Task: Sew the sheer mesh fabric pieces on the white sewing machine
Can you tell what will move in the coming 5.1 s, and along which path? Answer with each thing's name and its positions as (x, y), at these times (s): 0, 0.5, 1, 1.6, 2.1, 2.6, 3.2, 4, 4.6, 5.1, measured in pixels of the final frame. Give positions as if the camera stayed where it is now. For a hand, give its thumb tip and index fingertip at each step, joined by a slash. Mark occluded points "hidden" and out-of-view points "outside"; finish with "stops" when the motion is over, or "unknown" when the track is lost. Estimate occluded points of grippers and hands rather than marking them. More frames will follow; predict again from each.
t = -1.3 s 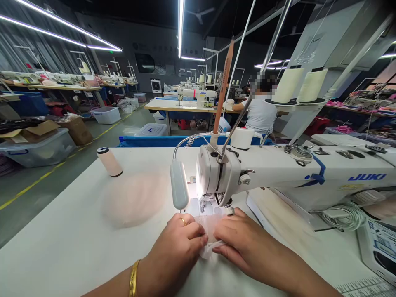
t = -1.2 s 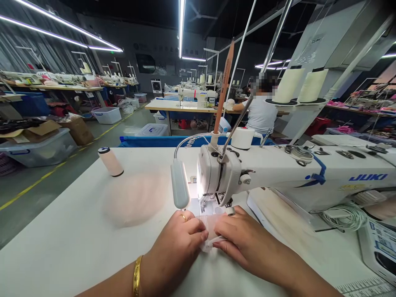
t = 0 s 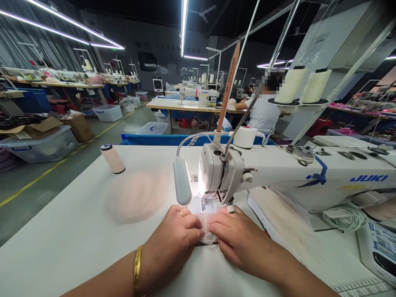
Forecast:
sheer pale pink mesh piece: (206, 227) (206, 219) (207, 217) (206, 213) (203, 229) (208, 232) (207, 224) (206, 218) (205, 208) (184, 223)
left hand: (196, 230)/(209, 240) (198, 222)/(204, 230) (196, 218)/(203, 226) (197, 215)/(201, 218) (195, 226)/(189, 235) (200, 233)/(200, 241) (197, 218)/(201, 223) (195, 225)/(199, 237) (196, 213)/(201, 217) (194, 246)/(193, 252)
right hand: (226, 235)/(218, 243) (222, 226)/(214, 231) (221, 222)/(213, 228) (220, 216)/(210, 216) (218, 231)/(209, 240) (224, 229)/(215, 237) (226, 223)/(211, 219) (223, 225)/(211, 232) (224, 216)/(207, 210) (205, 240)/(188, 236)

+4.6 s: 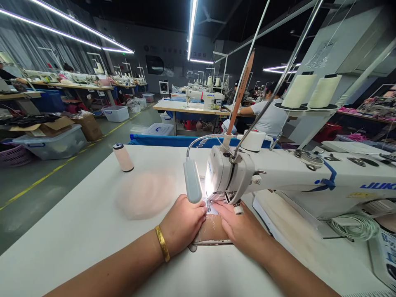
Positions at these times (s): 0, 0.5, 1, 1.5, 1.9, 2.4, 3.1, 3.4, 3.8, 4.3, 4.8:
sheer pale pink mesh piece: (211, 208) (191, 222) (202, 232) (208, 238) (209, 240) (208, 240) (207, 240) (207, 243) (238, 288) (213, 245) (213, 236)
left hand: (202, 212)/(207, 217) (200, 244)/(199, 250) (191, 219)/(190, 230) (199, 222)/(211, 217) (201, 219)/(214, 218) (201, 218)/(214, 219) (199, 218)/(212, 224) (200, 218)/(210, 224) (231, 277)/(229, 288) (205, 223)/(207, 235) (205, 219)/(208, 229)
right hand: (229, 217)/(213, 211) (211, 239)/(195, 234) (210, 275)/(200, 275) (215, 228)/(220, 241) (216, 228)/(224, 242) (216, 228)/(224, 244) (216, 228)/(225, 245) (214, 229)/(209, 226) (239, 279)/(246, 290) (216, 217)/(222, 222) (222, 224)/(218, 232)

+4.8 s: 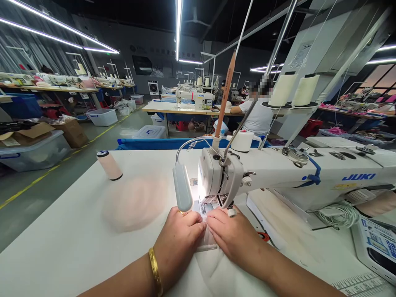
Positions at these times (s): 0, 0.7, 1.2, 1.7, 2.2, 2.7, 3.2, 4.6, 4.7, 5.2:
sheer pale pink mesh piece: (209, 241) (208, 236) (208, 235) (208, 228) (209, 230) (208, 227) (207, 222) (206, 216) stops
left hand: (200, 224)/(204, 234) (201, 225)/(208, 226) (199, 226)/(206, 229) (197, 225)/(205, 232) (200, 230)/(205, 242) (197, 223)/(203, 233) (198, 223)/(200, 236) (197, 212)/(199, 223) (197, 212)/(199, 223) (198, 222)/(193, 221)
right hand: (217, 228)/(213, 236) (217, 218)/(207, 219) (213, 248)/(215, 242) (215, 233)/(221, 245) (217, 246)/(224, 252) (219, 237)/(219, 244) (222, 231)/(223, 245) (216, 226)/(208, 228) (217, 227)/(207, 226) (217, 231)/(203, 228)

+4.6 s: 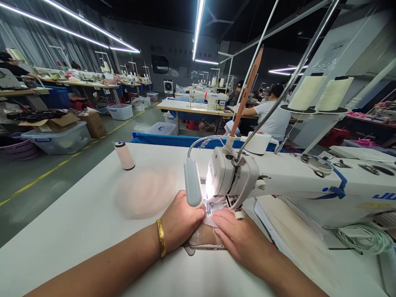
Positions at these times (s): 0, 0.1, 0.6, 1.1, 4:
left hand: (202, 210)/(203, 220) (202, 210)/(203, 220) (202, 219)/(198, 218) (202, 230)/(202, 240) unknown
right hand: (221, 227)/(212, 228) (221, 227)/(211, 225) (221, 231)/(207, 226) (224, 235)/(217, 243) (217, 216)/(209, 217)

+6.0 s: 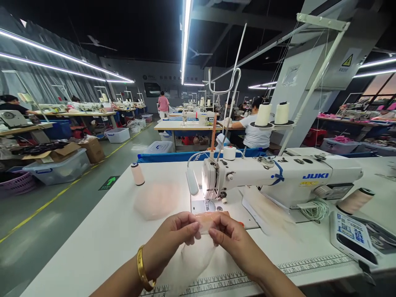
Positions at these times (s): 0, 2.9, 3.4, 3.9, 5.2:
sheer pale pink mesh piece: (199, 243) hidden (162, 206) (156, 199) (167, 192)

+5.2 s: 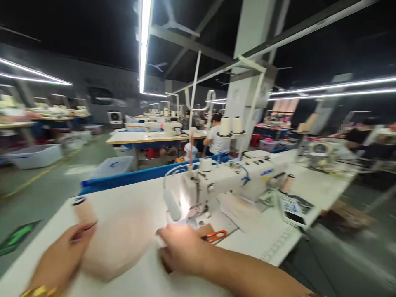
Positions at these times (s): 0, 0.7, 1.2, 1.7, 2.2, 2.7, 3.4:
sheer pale pink mesh piece: (121, 239) (158, 225) stops
sheer pale pink mesh piece: hidden (245, 206) (231, 250) (243, 218) (243, 228) (227, 253) (207, 251)
orange thread snips: (213, 237) (213, 237) (213, 237) (256, 215) (281, 218) stops
right hand: (165, 253)/(164, 242) (262, 198)/(260, 205) (238, 236)/(233, 233) (269, 224)/(259, 215) (264, 225)/(256, 219) (235, 242)/(229, 239) (230, 236)/(223, 231)

